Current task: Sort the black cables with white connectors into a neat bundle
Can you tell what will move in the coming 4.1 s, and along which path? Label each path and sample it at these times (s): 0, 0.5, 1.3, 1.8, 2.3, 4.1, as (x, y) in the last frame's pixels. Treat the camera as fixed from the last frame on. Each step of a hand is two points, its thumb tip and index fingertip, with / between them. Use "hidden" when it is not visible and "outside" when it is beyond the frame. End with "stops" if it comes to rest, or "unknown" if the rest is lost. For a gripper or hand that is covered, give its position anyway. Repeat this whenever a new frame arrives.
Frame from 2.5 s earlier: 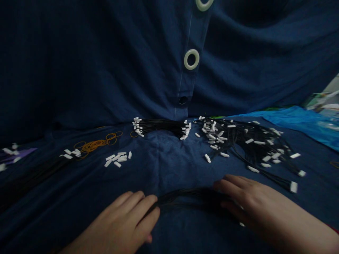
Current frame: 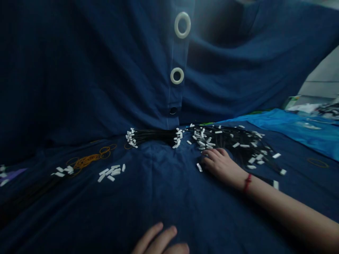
bundle of black cables with white connectors: hidden (211, 210) (200, 219) (190, 218) (184, 217) (196, 230)
black cable with white connectors: hidden hidden (224, 152) (194, 185) (182, 194) hidden
right hand: (206, 164)/(201, 163) (178, 242)/(173, 233) (230, 157)/(230, 158) (204, 187)/(206, 197) (220, 203)/(207, 193) (210, 183)/(205, 182)

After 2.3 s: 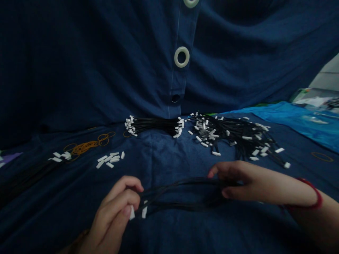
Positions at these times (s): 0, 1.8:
bundle of black cables with white connectors: (184, 205) (195, 216)
right hand: (222, 193)/(208, 182) (212, 173)/(206, 171)

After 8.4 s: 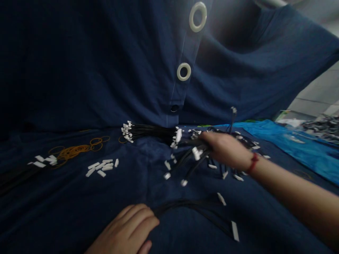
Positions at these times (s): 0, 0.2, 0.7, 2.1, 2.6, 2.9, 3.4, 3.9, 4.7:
bundle of black cables with white connectors: (183, 204) (182, 208) (189, 207) (189, 207) (189, 207) (179, 209) (185, 210) (181, 204) (183, 206)
loose handful of black cables: (206, 147) (190, 163) (191, 168) (196, 167) (193, 167) (193, 167) (199, 168) (193, 167) (193, 167)
left hand: (142, 235)/(160, 222) (143, 236)/(160, 221) (172, 202)/(176, 191) (164, 163)/(164, 168) (137, 182)/(143, 173) (131, 225)/(146, 223) (140, 223)/(149, 222) (141, 220)/(145, 215) (133, 197)/(130, 208)
right hand: (210, 147)/(203, 143) (190, 169)/(185, 160) (197, 174)/(193, 174) (205, 166)/(203, 163) (213, 185)/(206, 181) (221, 201)/(211, 190) (214, 174)/(210, 174) (212, 193)/(196, 183) (225, 195)/(215, 186)

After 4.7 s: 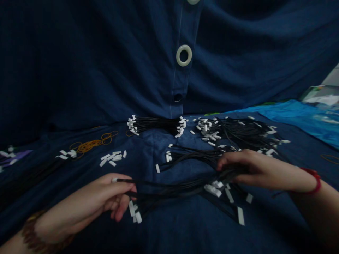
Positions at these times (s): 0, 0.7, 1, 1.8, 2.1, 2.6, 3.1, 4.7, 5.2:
bundle of black cables with white connectors: (185, 190) (184, 187) (185, 184) (185, 188) (185, 188) (185, 188) (185, 188) (184, 184) (187, 184)
black cable with white connectors: hidden hidden hidden (179, 174) (178, 160) (164, 155) (170, 163) hidden hidden
left hand: (136, 181)/(135, 191) (140, 202)/(148, 192) (143, 205)/(146, 206) (133, 167)/(133, 175) (122, 156)/(125, 155) (103, 149)/(109, 140) (127, 162)/(127, 154) unknown
right hand: (228, 179)/(218, 172) (222, 179)/(228, 185) (222, 173)/(216, 164) (228, 189)/(221, 185) (240, 192)/(225, 181) (232, 151)/(222, 144) (202, 204)/(190, 181) (231, 185)/(220, 180) (214, 155)/(210, 152)

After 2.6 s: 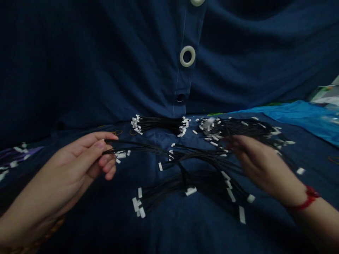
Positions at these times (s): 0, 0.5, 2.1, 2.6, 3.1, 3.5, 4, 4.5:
black cable with white connectors: (167, 152) (173, 160) hidden hidden hidden hidden hidden hidden
left hand: (111, 145)/(116, 137) (133, 157)/(132, 150) unknown
right hand: (234, 150)/(224, 143) (203, 200)/(192, 178) (233, 184)/(221, 178) (216, 155)/(212, 152) (223, 143)/(218, 141) (214, 194)/(202, 188) (214, 178)/(207, 176) (209, 158)/(207, 157)

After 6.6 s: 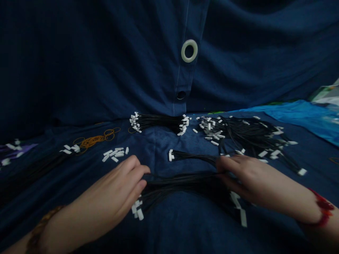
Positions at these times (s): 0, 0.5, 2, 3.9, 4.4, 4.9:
left hand: (141, 181)/(148, 182) (136, 177)/(142, 176) (151, 196)/(156, 172) (135, 174)/(141, 182) (146, 190)/(151, 192) unknown
right hand: (221, 175)/(222, 177) (224, 179)/(222, 180) (215, 151)/(211, 152) (221, 183)/(212, 182) (219, 195)/(209, 184) (216, 154)/(214, 156)

